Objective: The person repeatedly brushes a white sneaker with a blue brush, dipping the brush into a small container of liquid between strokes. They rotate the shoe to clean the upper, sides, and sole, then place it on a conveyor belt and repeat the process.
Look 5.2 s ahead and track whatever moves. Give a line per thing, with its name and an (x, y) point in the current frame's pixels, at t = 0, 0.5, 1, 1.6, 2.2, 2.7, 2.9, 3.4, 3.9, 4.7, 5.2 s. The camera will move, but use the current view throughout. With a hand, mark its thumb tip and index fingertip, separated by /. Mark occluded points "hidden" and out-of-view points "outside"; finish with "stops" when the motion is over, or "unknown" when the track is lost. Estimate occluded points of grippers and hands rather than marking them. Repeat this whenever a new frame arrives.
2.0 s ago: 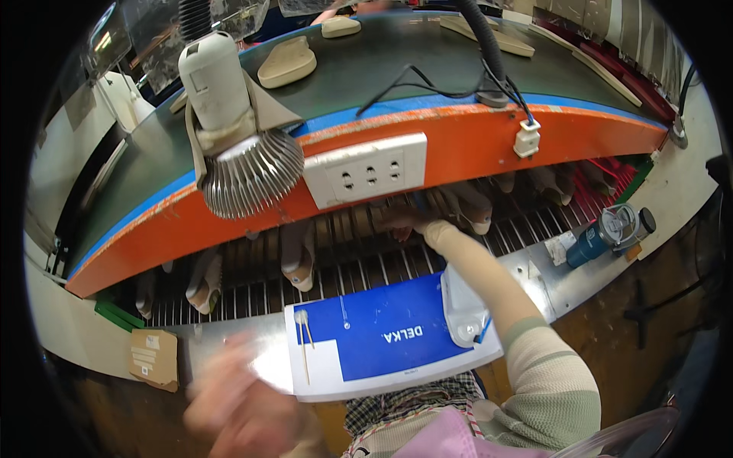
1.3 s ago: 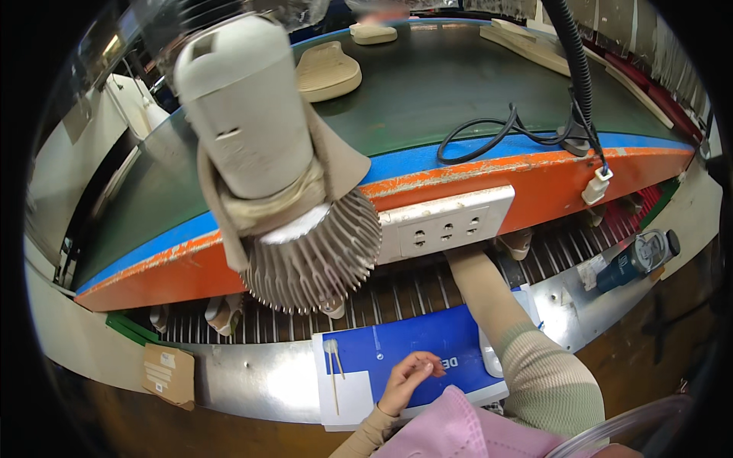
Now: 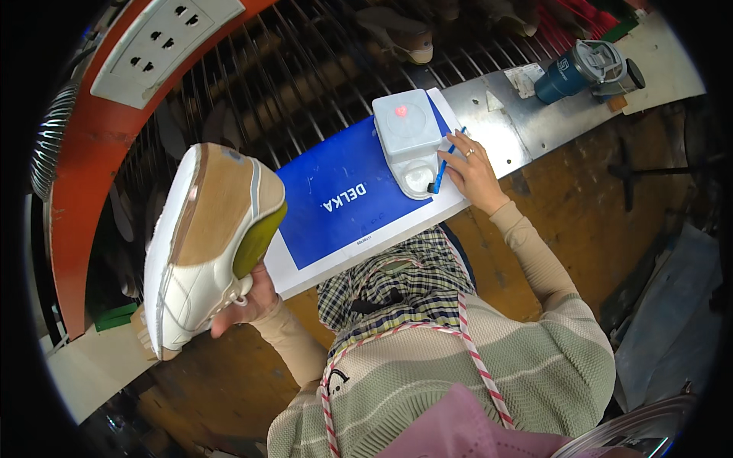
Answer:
white and tan sneaker: (208, 243) (191, 263) (210, 245) (281, 217) (299, 207) (293, 210) (289, 207) (288, 206) (287, 200) (282, 205) (272, 199)
blue toothbrush: (447, 164) (446, 173) (440, 175) (442, 185) (275, 71) (285, 91) (283, 98) (297, 74) (294, 91) (299, 116) (330, 204)
left hand: (210, 328)/(196, 244) (193, 353)/(165, 271) (250, 257)/(210, 227) (263, 216)/(235, 208) (301, 218)/(285, 221) (299, 215)/(286, 224) (297, 215)/(293, 224) (300, 218)/(299, 228) (297, 210)/(292, 216) (294, 215)/(288, 211) (280, 208)/(271, 204)
right hand: (452, 168)/(444, 152) (454, 178)/(456, 173) (448, 178)/(450, 174) (455, 186)/(455, 188) (317, 92)/(312, 71) (332, 110)/(326, 96) (336, 113)/(334, 95) (345, 75)/(340, 55) (343, 102)/(338, 80) (352, 110)/(348, 89) (382, 174)/(371, 154)

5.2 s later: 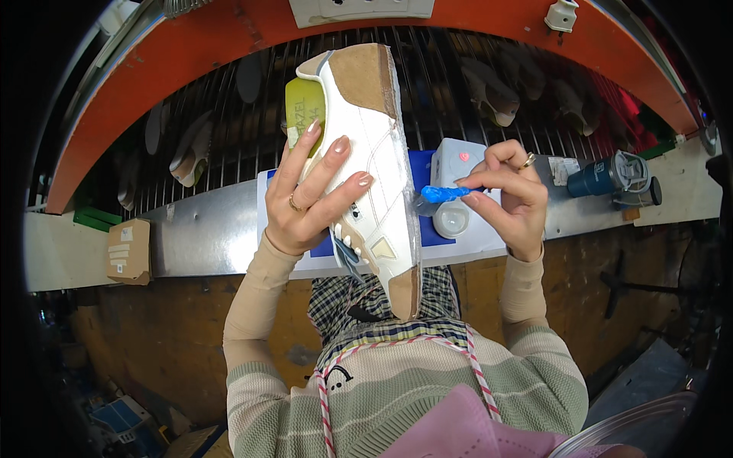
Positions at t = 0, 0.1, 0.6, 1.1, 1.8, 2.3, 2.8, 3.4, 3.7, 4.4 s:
white and tan sneaker: (363, 174) (365, 171) (364, 169) (354, 169) (357, 168) (360, 174) (365, 181) (367, 185) (372, 200) (376, 216)
blue toothbrush: (449, 192) (452, 176) (447, 180) (447, 202) (448, 235) (438, 198) (438, 165) (454, 219) (456, 213) (447, 182)
left hand: (358, 187)/(369, 176) (360, 183)/(369, 170) (359, 179)/(371, 163) (349, 180)/(361, 163) (337, 158)/(337, 120) (338, 169)/(344, 132) (345, 180)/(356, 145) (341, 182)/(345, 133) (356, 212)/(355, 155) (363, 259)/(370, 216)
right hand: (461, 196)/(463, 177) (454, 198)/(457, 177) (455, 199)/(459, 180) (461, 204)/(463, 185) (453, 253)/(454, 239) (452, 214)/(457, 196) (457, 181)/(463, 166) (467, 223)/(470, 203) (468, 216)/(474, 189) (466, 185)/(471, 159)

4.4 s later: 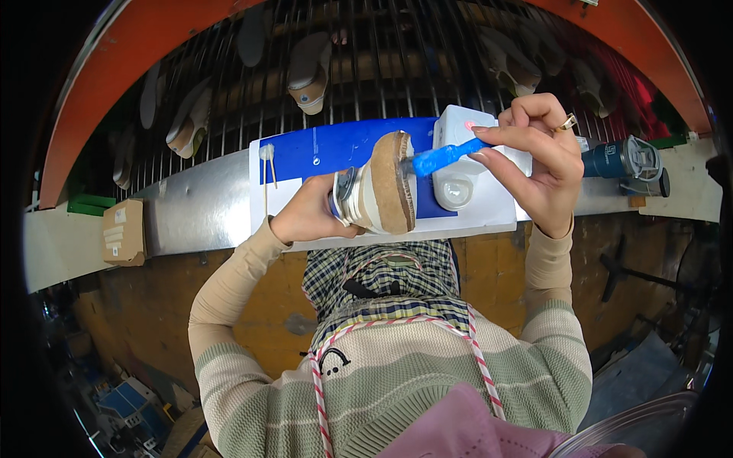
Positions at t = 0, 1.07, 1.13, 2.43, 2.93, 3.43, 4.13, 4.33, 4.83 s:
white and tan sneaker: (373, 187) (333, 181) (336, 181) (389, 183) (391, 172) (391, 175) (381, 173) (385, 177) (385, 179)
blue toothbrush: (451, 153) (474, 197) (473, 199) (456, 80) (466, 117) (466, 123) (444, 146) (444, 124) (454, 119)
left hand: (358, 233)/(367, 186) (282, 176)/(312, 157) (288, 175)/(317, 157) (368, 219)/(363, 162) (359, 204)/(363, 150) (361, 200)/(360, 148) (344, 164)/(359, 138) (347, 175)/(359, 145) (349, 185)/(354, 148)
right hand: (473, 157)/(480, 128) (479, 204)/(483, 201) (478, 205)/(482, 202) (473, 95)/(481, 77) (474, 131)/(478, 111) (481, 124)/(485, 104) (456, 165)/(463, 149) (459, 142)/(468, 125) (476, 131)/(485, 112)

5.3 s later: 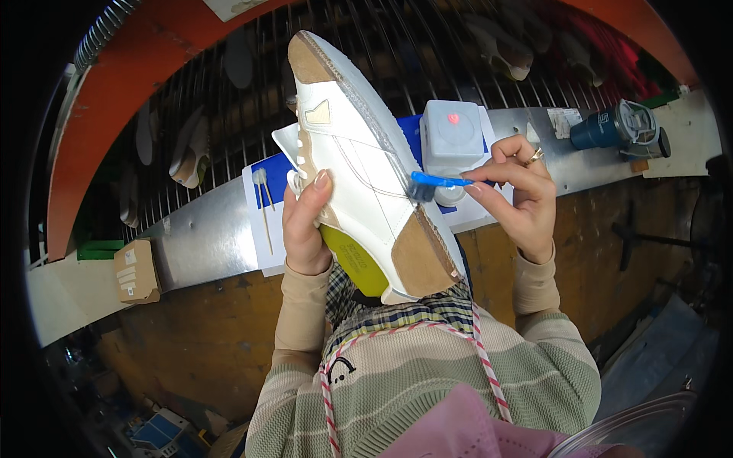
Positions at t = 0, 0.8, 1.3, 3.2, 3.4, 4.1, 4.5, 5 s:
white and tan sneaker: (366, 177) (351, 183) (333, 190) (341, 202) (341, 206) (337, 226) (342, 250) (334, 257)
blue toothbrush: (447, 181) (448, 206) (466, 189) (410, 193) (411, 206) (365, 210) (309, 229) (318, 241)
left hand: (313, 177)/(333, 148) (297, 180)/(319, 149) (277, 185)/(312, 164) (296, 179)/(323, 164) (295, 180)/(322, 162) (307, 199)/(350, 190) (322, 235)/(360, 231) (310, 262)/(353, 246)
right hand: (467, 190)/(471, 173) (473, 200)/(473, 182) (472, 196)/(477, 193) (433, 196)/(430, 175) (432, 205)/(433, 181) (392, 201)/(372, 163) (329, 202)/(301, 180) (344, 215)/(311, 181)

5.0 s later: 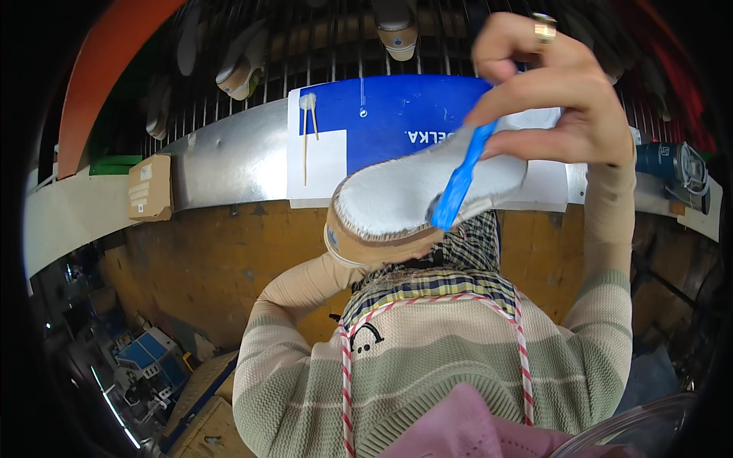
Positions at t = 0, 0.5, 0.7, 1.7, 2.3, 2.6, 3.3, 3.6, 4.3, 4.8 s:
white and tan sneaker: (412, 200) (413, 126) (425, 142) (476, 30) hidden hidden hidden hidden hidden hidden
blue toothbrush: (463, 177) (462, 111) (514, 30) (529, 146) (531, 128) (529, 132) (496, 157) (422, 177) (474, 178) (528, 177)
white and tan sneaker: (396, 29) (396, 29) (396, 29) (396, 29) (396, 29) (396, 29) (347, 39) (331, 139) (283, 125) (326, 88)
left hand: (387, 199)/(433, 194) (369, 101)/(427, 100) (371, 111)/(426, 101) (466, 27)/(484, 28) outside outside (295, 56)/(344, 31) (272, 125)/(334, 74) (213, 199)/(236, 126) (253, 163)/(264, 99)
right hand: (496, 159)/(482, 109) (496, 127)/(508, 109) (526, 47)/(539, 38) (532, 155)/(542, 140) (534, 141)/(542, 128) (528, 144)/(537, 132) (463, 156)/(444, 157) (399, 180)/(375, 158) (476, 187)/(480, 175) (528, 183)/(534, 182)

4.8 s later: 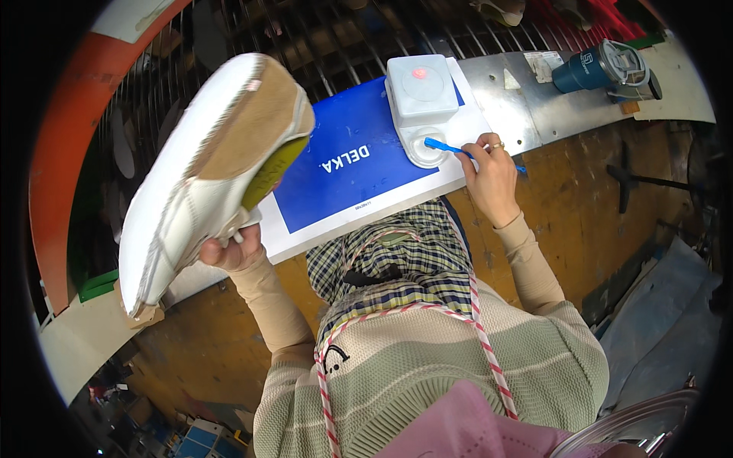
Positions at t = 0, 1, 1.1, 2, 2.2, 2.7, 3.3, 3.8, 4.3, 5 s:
blue toothbrush: (458, 150) (363, 25) (341, 19) (377, 5) (382, 26) (397, 111) (380, 70) (393, 114) (458, 142) (436, 151)
white and tan sneaker: (212, 177) (318, 174) (318, 174) (319, 175) (315, 175) (311, 165) (315, 161) (306, 153) (302, 155) hidden
left hand: (205, 246)/(195, 186) (313, 179)/(301, 166) (316, 183)/(305, 172) (325, 194)/(338, 194) (321, 192)/(332, 194) (311, 180)/(316, 173) (316, 177)/(317, 164) (307, 169)/(304, 155) (294, 153)/(276, 128) unknown
right hand: (461, 156)/(466, 152) (378, 57)/(377, 38) (362, 43)/(361, 23) (402, 25)/(406, 10) (405, 36)/(407, 15) (415, 124)/(412, 101) (409, 87)/(416, 62) (418, 117)/(419, 89) (463, 146)/(470, 141) (448, 155)/(440, 161)

